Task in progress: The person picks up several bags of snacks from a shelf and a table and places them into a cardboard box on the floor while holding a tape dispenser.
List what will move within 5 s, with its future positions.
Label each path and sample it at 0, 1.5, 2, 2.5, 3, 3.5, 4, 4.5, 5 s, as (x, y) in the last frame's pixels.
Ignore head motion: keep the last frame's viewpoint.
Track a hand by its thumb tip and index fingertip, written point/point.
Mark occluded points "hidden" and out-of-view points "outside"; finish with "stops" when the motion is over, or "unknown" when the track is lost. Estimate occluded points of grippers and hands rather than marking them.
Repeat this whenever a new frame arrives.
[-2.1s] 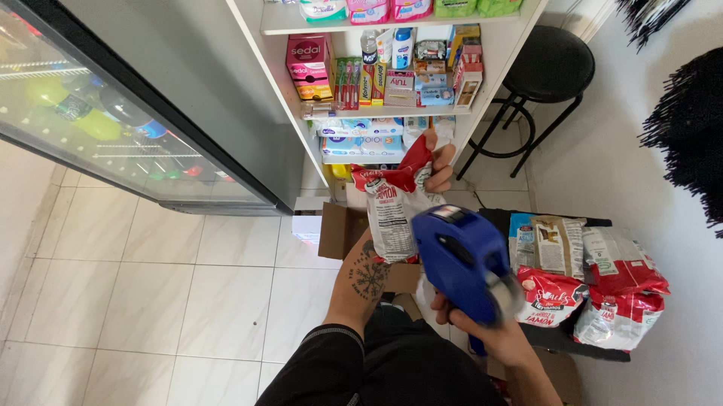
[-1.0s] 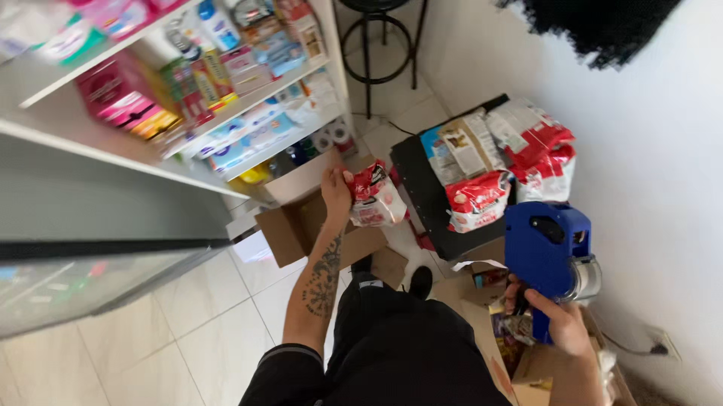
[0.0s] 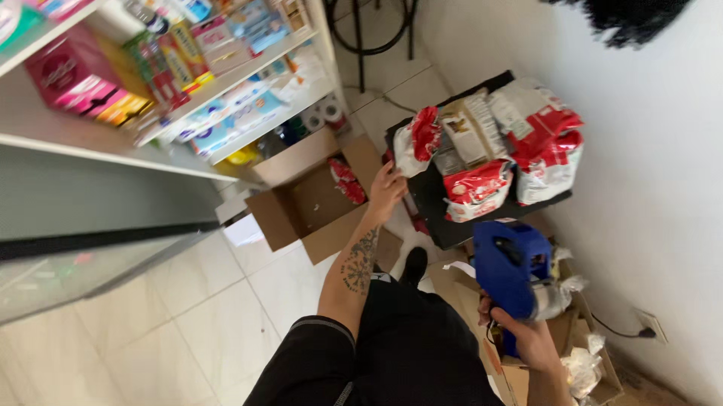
blue price label gun: (512, 268) (403, 259) (405, 257) (407, 255) (393, 256) (378, 252) (383, 232) (372, 236) (435, 240)
red and white snack bag: (354, 191) (350, 194) (349, 194) (330, 193) (279, 238) (278, 228) (291, 213) stops
left hand: (396, 181)/(392, 161) (353, 207)/(354, 208) (353, 202)/(351, 206) (333, 213)/(328, 206) (260, 208)/(275, 217) (251, 188)/(260, 203) (262, 159)/(268, 171) (279, 164)/(283, 177) (265, 164)/(271, 177)
right hand: (492, 308)/(484, 295) (401, 286)/(392, 273) unknown

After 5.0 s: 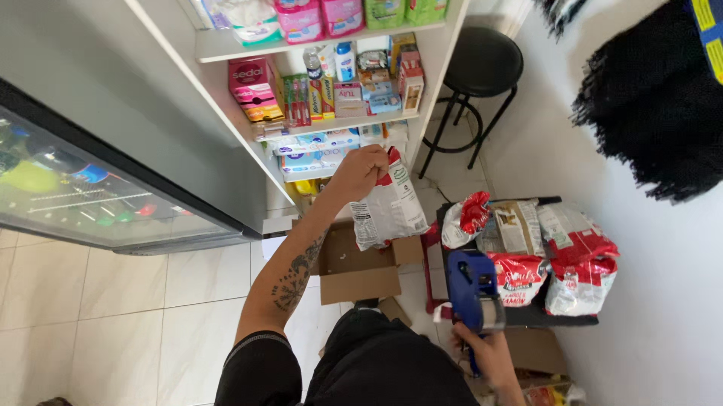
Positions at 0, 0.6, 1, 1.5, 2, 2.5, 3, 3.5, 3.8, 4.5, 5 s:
blue price label gun: (473, 290) (534, 363) (560, 381) (564, 372) (524, 348) (478, 343) (500, 355) (488, 349) (498, 356) (526, 375) (527, 374)
red and white snack bag: (386, 205) (434, 290) (477, 281) (480, 274) (468, 280) (477, 266) (473, 262) (467, 261) (471, 270) (490, 264) (481, 264)
left hand: (372, 169)/(374, 178) (429, 266)/(430, 263) (479, 261)/(483, 260) (479, 304)/(497, 279) (457, 311)/(464, 278) (488, 289)/(484, 271) (479, 284)/(468, 268) (473, 275)/(460, 260) (472, 266)/(463, 266) (506, 281)/(488, 260) (496, 278)/(463, 268)
right hand: (456, 325)/(456, 321) (502, 383)/(500, 382) (522, 397)/(517, 392) (527, 388)/(523, 382) (499, 374)/(492, 368) (458, 371)/(457, 372) (474, 379)/(473, 372) (465, 376)/(464, 372) (471, 381)/(471, 375) (501, 401)/(499, 396) (502, 401)/(500, 399)

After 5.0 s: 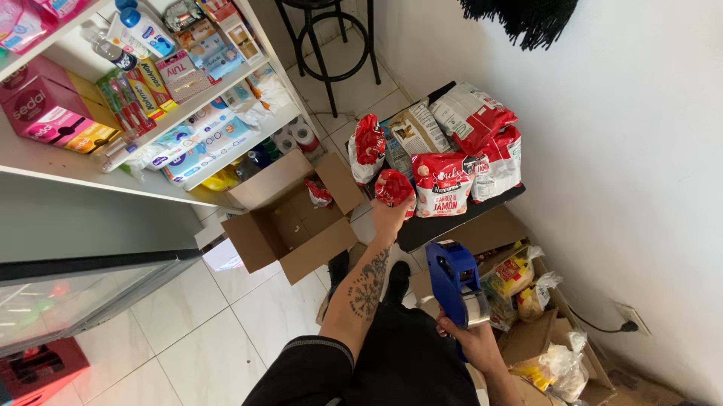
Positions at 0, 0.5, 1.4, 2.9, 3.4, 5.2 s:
blue price label gun: (455, 281) (452, 280) (343, 232) (360, 238) (368, 243) hidden
red and white snack bag: (319, 193) (319, 193) (319, 193) (301, 206) (294, 222) (298, 218)
left hand: (412, 198)/(383, 201) (399, 200)/(378, 210) (317, 220)/(306, 223) (288, 185)/(290, 197) (278, 175)/(271, 198) (299, 216)/(295, 215)
right hand: (440, 317)/(439, 314) (437, 316)/(437, 313) (341, 258)/(343, 262) (363, 270)/(362, 266) (373, 285)/(367, 273) unknown

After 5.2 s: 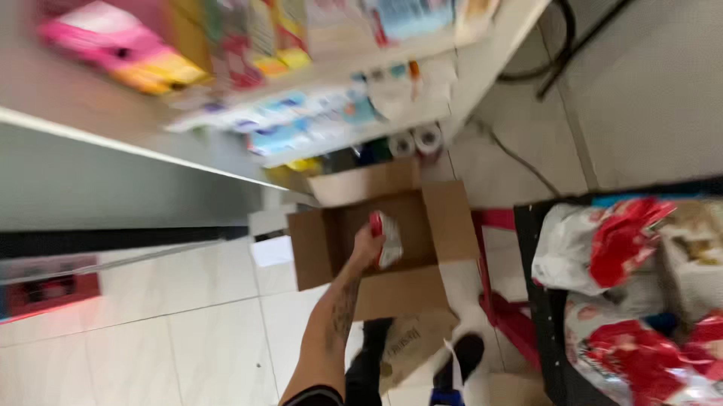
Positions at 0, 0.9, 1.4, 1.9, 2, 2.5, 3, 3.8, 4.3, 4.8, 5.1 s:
blue price label gun: hidden hidden outside outside outside (583, 394) (556, 318) (586, 334) (585, 345) stops
red and white snack bag: (595, 242) (595, 242) (595, 242) (595, 242) (595, 242) (595, 242) (595, 242) (595, 242) (591, 224) (405, 223) (380, 214)
red and white snack bag: (621, 352) (621, 352) (621, 352) (621, 352) (636, 346) (561, 328) (451, 338) (411, 307) (360, 272) (349, 240) (348, 227)
red and white snack bag: (385, 238) (389, 207) stops
left hand: (385, 233)/(379, 228) (403, 251)/(398, 243) (427, 284)/(426, 286) (636, 346)/(588, 309) (658, 377)/(585, 303) (555, 356)/(523, 332) (442, 374)/(419, 352) (403, 335)/(384, 324) (363, 292)/(352, 297) (352, 253)/(347, 254) (351, 238)/(345, 232)

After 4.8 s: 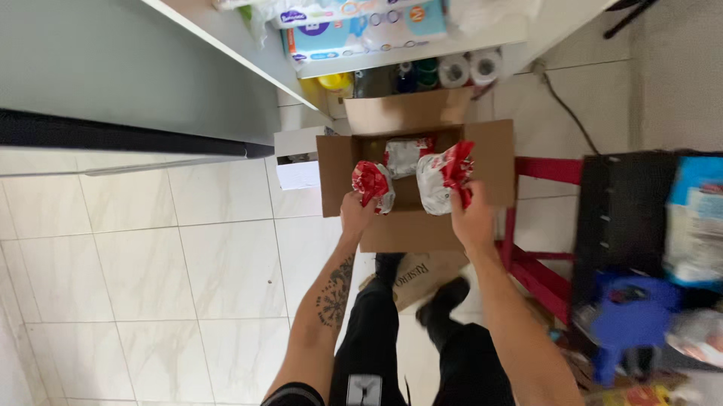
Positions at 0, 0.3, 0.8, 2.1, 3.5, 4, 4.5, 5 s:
red and white snack bag: (444, 177) (408, 162) (385, 150) (414, 153) (435, 155) stops
red and white snack bag: (373, 185) (369, 171) (367, 151) (392, 143) (415, 166) (417, 153) stops
red and white snack bag: (407, 156) (407, 156) (407, 156) (440, 145) (454, 160) (454, 154) stops
red and white snack bag: (698, 336) (698, 336) (698, 336) (698, 336) (698, 336) (698, 336) outside outside
left hand: (376, 199)/(370, 199) (373, 183)/(366, 176) (383, 160)/(371, 159) (405, 156)/(400, 157) (451, 142)/(435, 127) (650, 156)/(650, 141) outside/(710, 283) outside
right hand: (454, 190)/(464, 187) (409, 176)/(416, 171) (386, 173)/(387, 161) (447, 162)/(448, 152) (464, 200)/(474, 167) (615, 208)/(638, 157) outside outside

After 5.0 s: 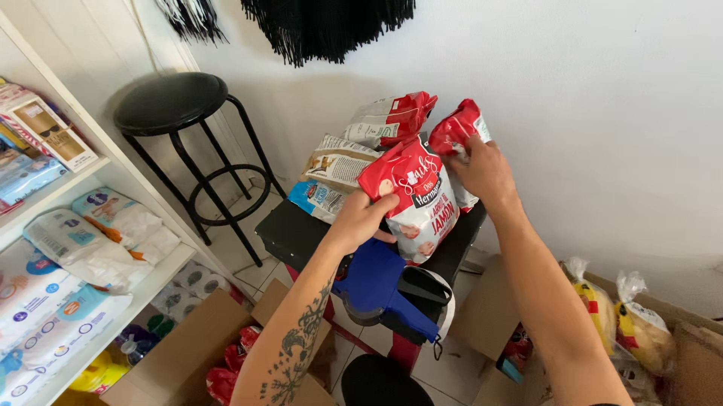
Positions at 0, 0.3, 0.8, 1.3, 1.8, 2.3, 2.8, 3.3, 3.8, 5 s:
red and white snack bag: (413, 196) (387, 160) (80, 271) outside outside outside outside outside outside hidden
red and white snack bag: (463, 147) (470, 135) (179, 195) outside (197, 402) outside outside stops
red and white snack bag: (391, 120) (391, 120) (391, 120) (391, 120) (391, 120) (391, 120) (391, 120) (391, 120) (377, 138) (239, 180)
gold and white snack bag: (341, 164) (341, 164) (341, 164) (341, 164) (341, 164) (341, 164) (341, 164) (341, 164) (341, 164) (158, 264)
left hand: (402, 195)/(395, 182) (345, 169)/(347, 158) (110, 285)/(105, 263) outside outside outside outside (202, 344)/(182, 330) (299, 215)/(283, 203) (129, 259)/(71, 223)
right hand: (449, 165)/(466, 155) (481, 136)/(487, 129) (198, 172)/(201, 170) (134, 405)/(129, 391) (219, 400)/(218, 396) outside outside (89, 282)/(107, 262) (354, 112)/(379, 98) (250, 158)/(262, 169)

